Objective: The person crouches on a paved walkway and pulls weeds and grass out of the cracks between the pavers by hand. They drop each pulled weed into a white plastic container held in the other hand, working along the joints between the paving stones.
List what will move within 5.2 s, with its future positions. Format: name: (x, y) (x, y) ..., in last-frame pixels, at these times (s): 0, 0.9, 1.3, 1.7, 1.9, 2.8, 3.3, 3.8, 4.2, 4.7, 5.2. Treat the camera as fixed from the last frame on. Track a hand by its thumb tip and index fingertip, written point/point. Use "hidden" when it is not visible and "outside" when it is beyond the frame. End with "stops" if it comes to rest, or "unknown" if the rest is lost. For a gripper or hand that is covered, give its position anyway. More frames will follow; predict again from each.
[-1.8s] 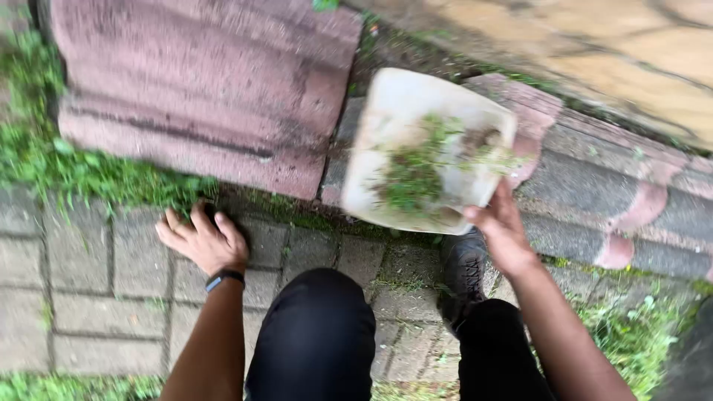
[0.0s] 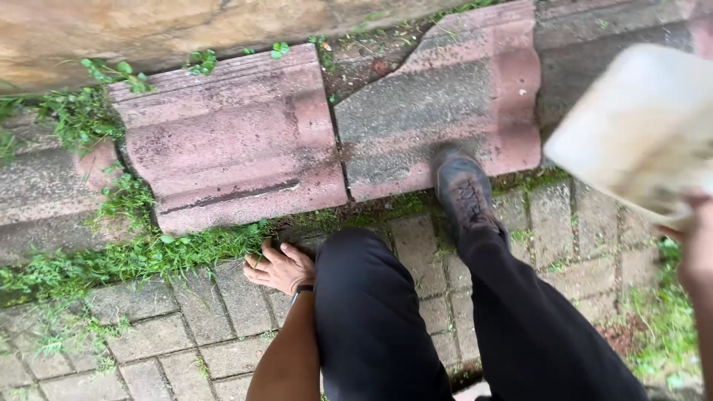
white plastic cut-open jug: (641, 131) (521, 80) (516, 80) (510, 80) (510, 81) (505, 87) (502, 83) (501, 81) (511, 72) (514, 75) (521, 72)
thin grass sprig: hidden hidden hidden hidden hidden (353, 23) (355, 26) (371, 8) (427, 35) (497, 69) (502, 65)
left hand: (283, 241)/(265, 240) (344, 56)/(330, 40) (326, 60)/(324, 43) (393, 60)/(407, 49) (475, 80)/(454, 63) (350, 36)/(364, 42) (345, 29)/(349, 26) (360, 19)/(370, 25) (465, 49)/(449, 60) outside (493, 47)/(479, 44)
right hand: (682, 195)/outside (537, 117)/(605, 67) (533, 119)/(595, 66) (528, 119)/(591, 68) (524, 119)/(585, 71) (523, 126)/(583, 73) (523, 124)/(582, 73) (520, 122)/(582, 70) (534, 107)/(592, 72) (539, 108)/(600, 69) (541, 108)/(603, 67)

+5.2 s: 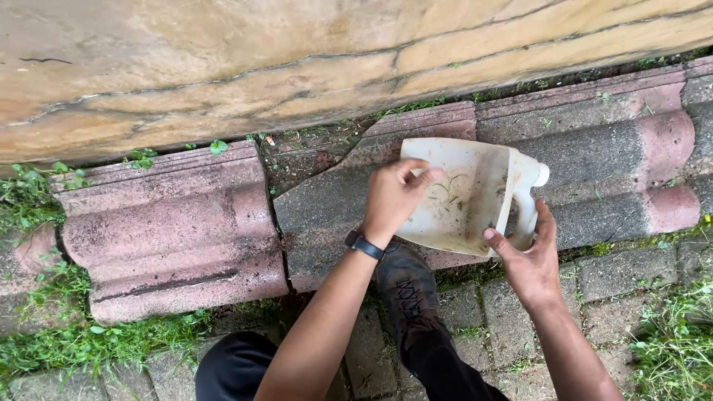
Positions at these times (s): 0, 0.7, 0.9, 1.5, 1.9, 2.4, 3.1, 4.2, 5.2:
white plastic cut-open jug: (468, 196) (475, 199) (473, 200) (471, 203) (476, 209) (477, 203) (430, 220) (359, 199) (351, 213)
thin grass sprig: (450, 187) (456, 194) (454, 195) (453, 203) (455, 207) (436, 213) (409, 222) (349, 208) (348, 228)
left hand: (438, 175)/(428, 168) (408, 132)/(385, 105) (407, 136)/(384, 106) (364, 134)/(347, 140) (325, 128)/(318, 139) (438, 205)/(415, 201) (223, 158)/(225, 153) (244, 268)/(242, 270) (367, 318)/(341, 284)
right hand: (483, 235)/(543, 201) (497, 238)/(550, 205) (493, 238)/(548, 206) (491, 243)/(544, 214) (495, 252)/(548, 222) (493, 248)/(532, 220) (463, 259)/(501, 218) (398, 250)/(434, 202) (404, 219)/(388, 192)

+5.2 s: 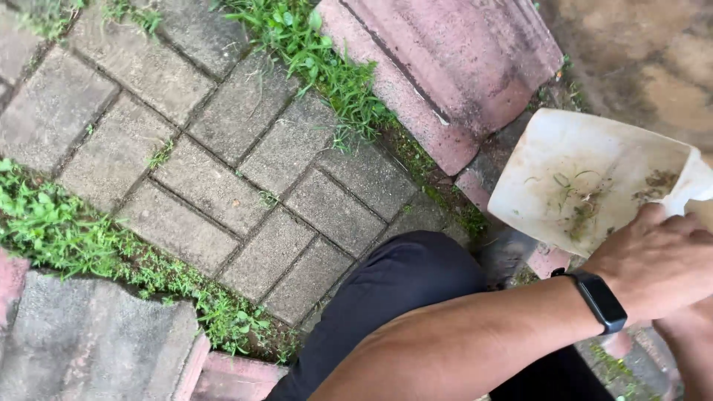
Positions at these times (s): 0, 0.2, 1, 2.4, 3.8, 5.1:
white plastic cut-open jug: (596, 184) (591, 139) (429, 138) (480, 114) (486, 129) (503, 130)
thin grass sprig: (568, 187) (558, 152) (412, 158) (455, 123) hidden hidden
bushy grass clump: hidden hidden (349, 128) (349, 128) (349, 128) (456, 135)
left hand: (649, 306)/(681, 270) (641, 286)/(675, 251) (421, 333)/(438, 254) (339, 165)/(349, 158) (378, 169)/(341, 143) (421, 144)/(432, 141)
right hand: (657, 246)/(708, 228) (618, 201)/(687, 180) (449, 175)/(493, 145) (477, 171)/(561, 132) (487, 182)/(564, 147) (493, 186)/(567, 153)

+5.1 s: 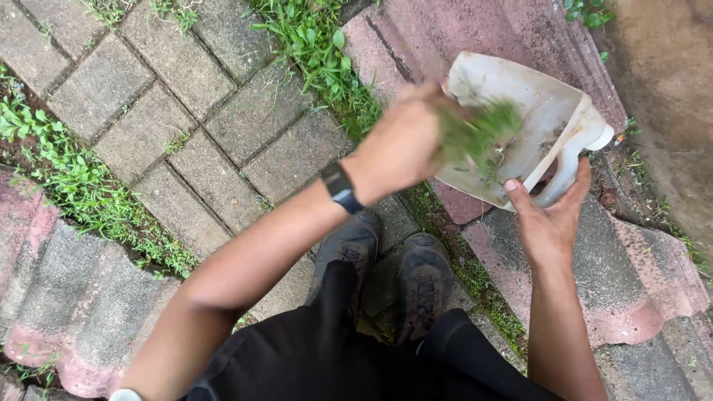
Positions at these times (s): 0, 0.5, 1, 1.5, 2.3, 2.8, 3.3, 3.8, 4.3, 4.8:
white plastic cut-open jug: (524, 131) (512, 138) (513, 139) (524, 138) (508, 140) (518, 135) (511, 136) (511, 138) (506, 140) (505, 137)
bushy grass clump: (477, 131) (486, 154) (487, 155) (488, 154) (480, 154) (487, 154) (481, 149) (483, 151) (476, 156) (475, 154)
left hand: (445, 131)/(456, 127) (388, 169)/(372, 130) (390, 144)/(382, 146) (452, 115)/(464, 110) (388, 146)/(382, 146) (425, 134)/(445, 134) (380, 158)/(377, 147) (388, 109)/(389, 117) (380, 150)/(360, 152) (333, 170)/(321, 181)

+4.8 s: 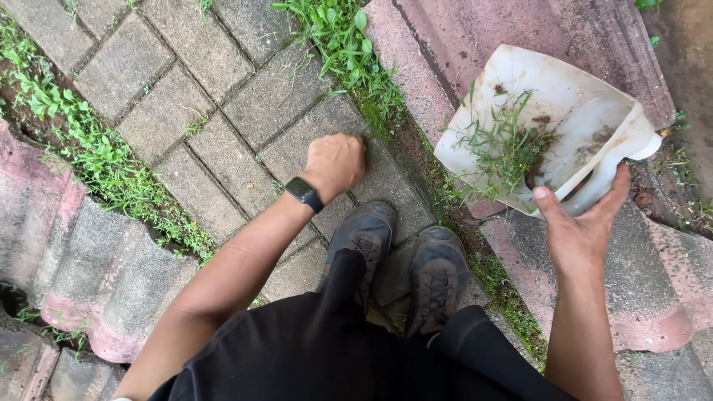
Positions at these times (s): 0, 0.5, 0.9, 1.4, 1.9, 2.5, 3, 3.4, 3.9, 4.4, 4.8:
left hand: (357, 153)/(343, 163) (366, 149)/(363, 161) (511, 194)/(505, 155) (404, 126)/(381, 110) (403, 91)/(397, 100) (396, 125)/(369, 109) (378, 108)/(376, 105) (374, 90)/(372, 99) (482, 197)/(480, 134) (394, 120)/(362, 97) (377, 109)/(374, 109)

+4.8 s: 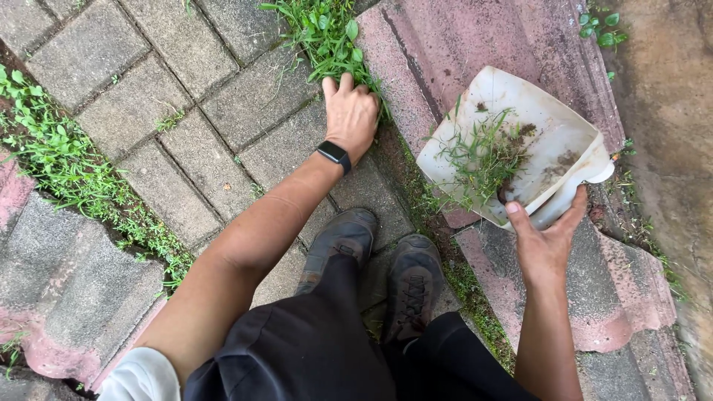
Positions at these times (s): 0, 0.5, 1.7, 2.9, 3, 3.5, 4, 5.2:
small broadleaf weed tuft: hidden hidden hidden (344, 53) (345, 54) (331, 50) (488, 135) (493, 135)
left hand: (367, 111)/(364, 111) (362, 112)/(373, 114) (475, 189)/(503, 150) (368, 90)/(355, 82) (361, 83)/(358, 82) (339, 64)/(330, 81) (469, 193)/(482, 154) (374, 123)/(371, 119)

